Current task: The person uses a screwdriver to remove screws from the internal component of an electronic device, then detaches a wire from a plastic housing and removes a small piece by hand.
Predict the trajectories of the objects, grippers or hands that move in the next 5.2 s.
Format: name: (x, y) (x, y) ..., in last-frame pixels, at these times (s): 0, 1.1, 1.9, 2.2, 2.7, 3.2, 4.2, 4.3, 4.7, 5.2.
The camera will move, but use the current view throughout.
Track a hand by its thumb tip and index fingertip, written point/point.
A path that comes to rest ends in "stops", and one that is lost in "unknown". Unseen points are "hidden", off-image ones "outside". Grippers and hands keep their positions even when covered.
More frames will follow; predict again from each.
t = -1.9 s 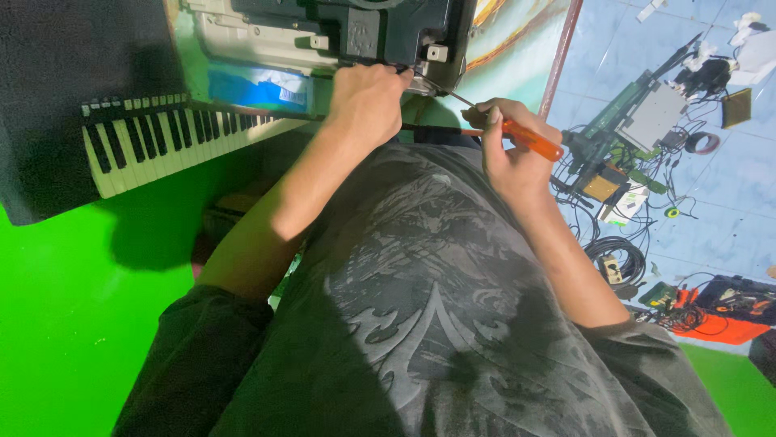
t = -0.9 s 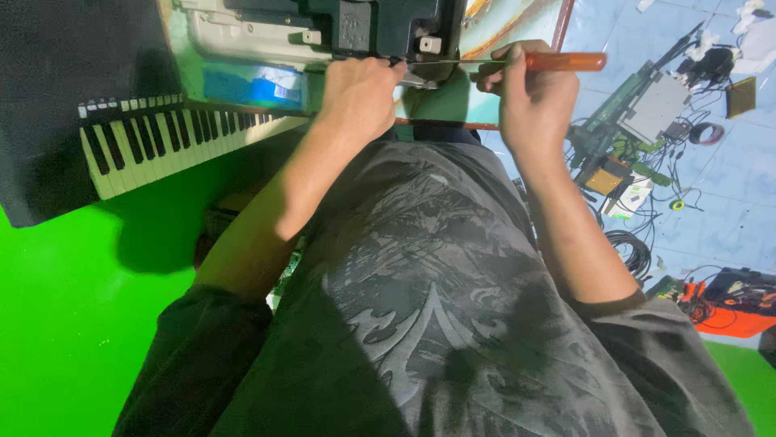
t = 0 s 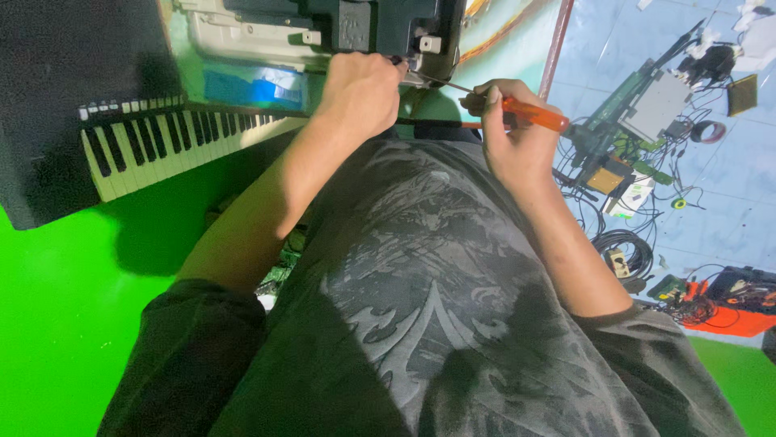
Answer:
orange-handled screwdriver: (509, 106) (476, 123) (456, 126) (454, 126) (441, 90) (427, 43) (402, 46) (403, 48) (407, 46) (390, 53)
left hand: (388, 86)/(392, 72) (384, 82)/(395, 72) (382, 94)/(385, 66) (380, 99)/(384, 67) (367, 83)/(378, 69) (395, 57)/(400, 3) (379, 41)/(399, 1) (389, 52)/(403, 6) (388, 51)/(402, 21) (391, 66)/(404, 55)
right hand: (490, 89)/(482, 90) (456, 102)/(453, 105) (442, 108)/(440, 106) (437, 109)/(436, 107) (422, 83)/(435, 92) (411, 69)/(409, 56) (390, 66)/(377, 26) (393, 72)/(382, 27) (393, 64)/(398, 50) (356, 68)/(373, 57)

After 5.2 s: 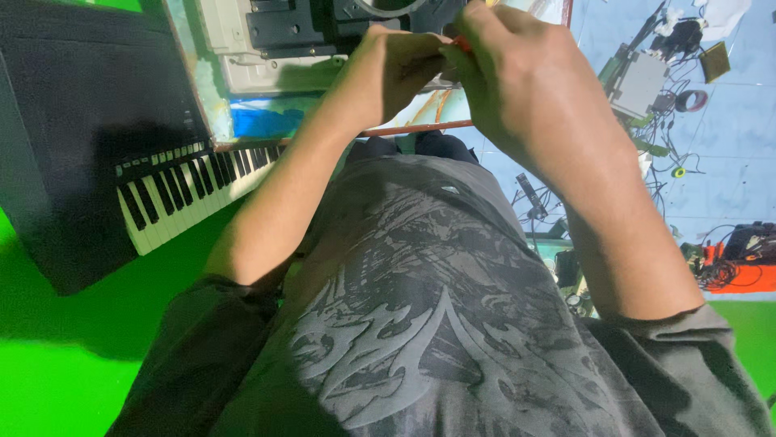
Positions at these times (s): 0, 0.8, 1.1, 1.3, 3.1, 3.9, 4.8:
orange-handled screwdriver: (461, 45) (467, 36) (474, 33) (477, 40) hidden hidden hidden
right hand: (451, 55)/(471, 41) (471, 52)/(469, 34) (473, 56)/(478, 36) (470, 61)/(480, 42) (454, 68)/(482, 39) (464, 55)/(469, 48) unknown

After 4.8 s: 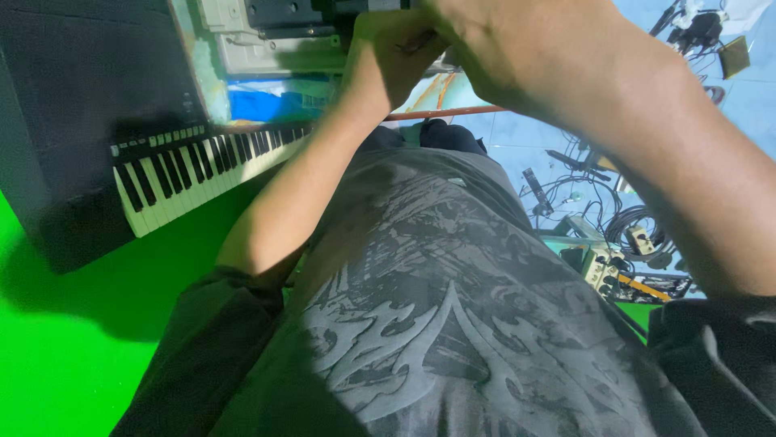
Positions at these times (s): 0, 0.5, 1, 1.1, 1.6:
left hand: (444, 32)/(446, 23) (433, 52)/(438, 40) (432, 58)/(445, 43) (438, 53)/(449, 39) (433, 54)/(440, 52)

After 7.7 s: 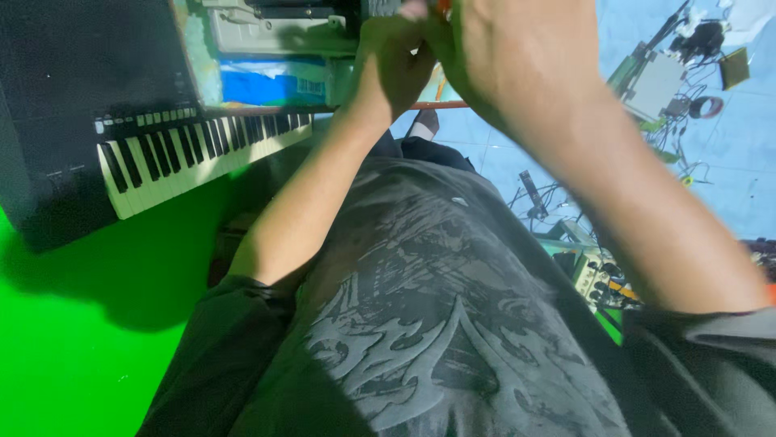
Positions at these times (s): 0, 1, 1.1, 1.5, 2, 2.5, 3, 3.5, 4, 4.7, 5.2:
left hand: (439, 32)/(437, 29) (429, 37)/(439, 4) (430, 38)/(437, 11) (435, 41)/(444, 7) (428, 69)/(450, 22) (448, 39)/(455, 30) (444, 44)/(444, 35) (442, 43)/(445, 37) (442, 33)/(458, 10) (449, 33)/(455, 12) (449, 24)/(452, 15)
right hand: (435, 23)/(461, 10) (442, 58)/outside (442, 69)/outside (439, 24)/(471, 3) (468, 25)/outside (453, 7)/outside (456, 26)/outside (438, 19)/outside (463, 12)/outside outside (467, 11)/outside

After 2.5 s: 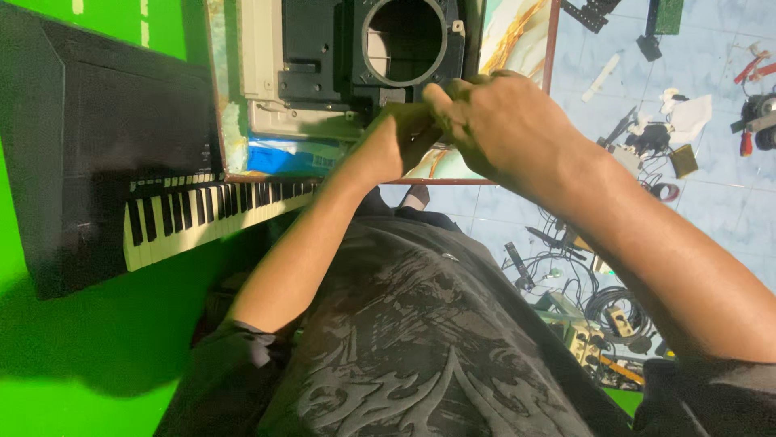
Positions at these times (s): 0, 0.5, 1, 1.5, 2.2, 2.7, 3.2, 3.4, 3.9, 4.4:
left hand: (441, 131)/(446, 125) (438, 134)/(437, 129) (435, 133)/(438, 130) (436, 127)/(448, 112) (441, 127)/(446, 113) (441, 121)/(444, 115) (427, 128)/(427, 124) (424, 130)/(428, 125) (431, 144)/(441, 141) (439, 135)/(445, 119)
right hand: (445, 113)/(438, 88) (447, 125)/(433, 103) (434, 119)/(422, 91) (452, 115)/(457, 92) (452, 107)/(429, 75) (455, 114)/(452, 90) (438, 123)/(418, 91) (443, 120)/(418, 99) (441, 131)/(444, 117) (462, 137)/(458, 109)

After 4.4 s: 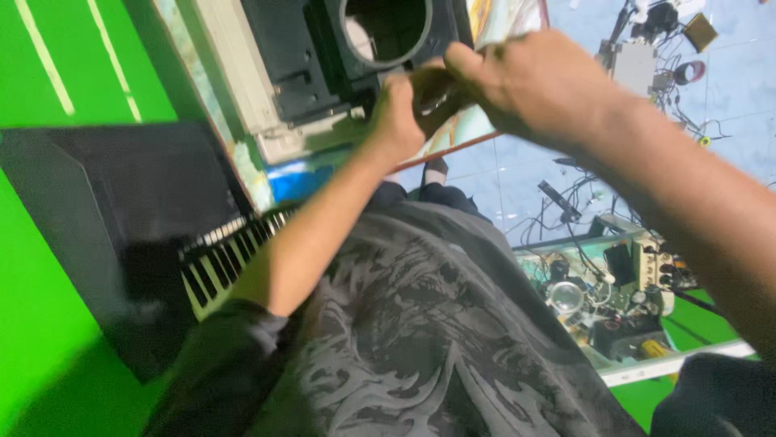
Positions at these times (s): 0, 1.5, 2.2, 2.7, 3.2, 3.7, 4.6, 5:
orange-handled screwdriver: hidden (441, 54) outside outside outside outside outside outside
left hand: (456, 100)/(458, 82) (446, 83)/(462, 65) (397, 13)/outside outside/(689, 25) outside outside outside outside
right hand: (483, 93)/(470, 67) (447, 105)/(479, 45) (590, 61)/outside outside outside outside outside unknown

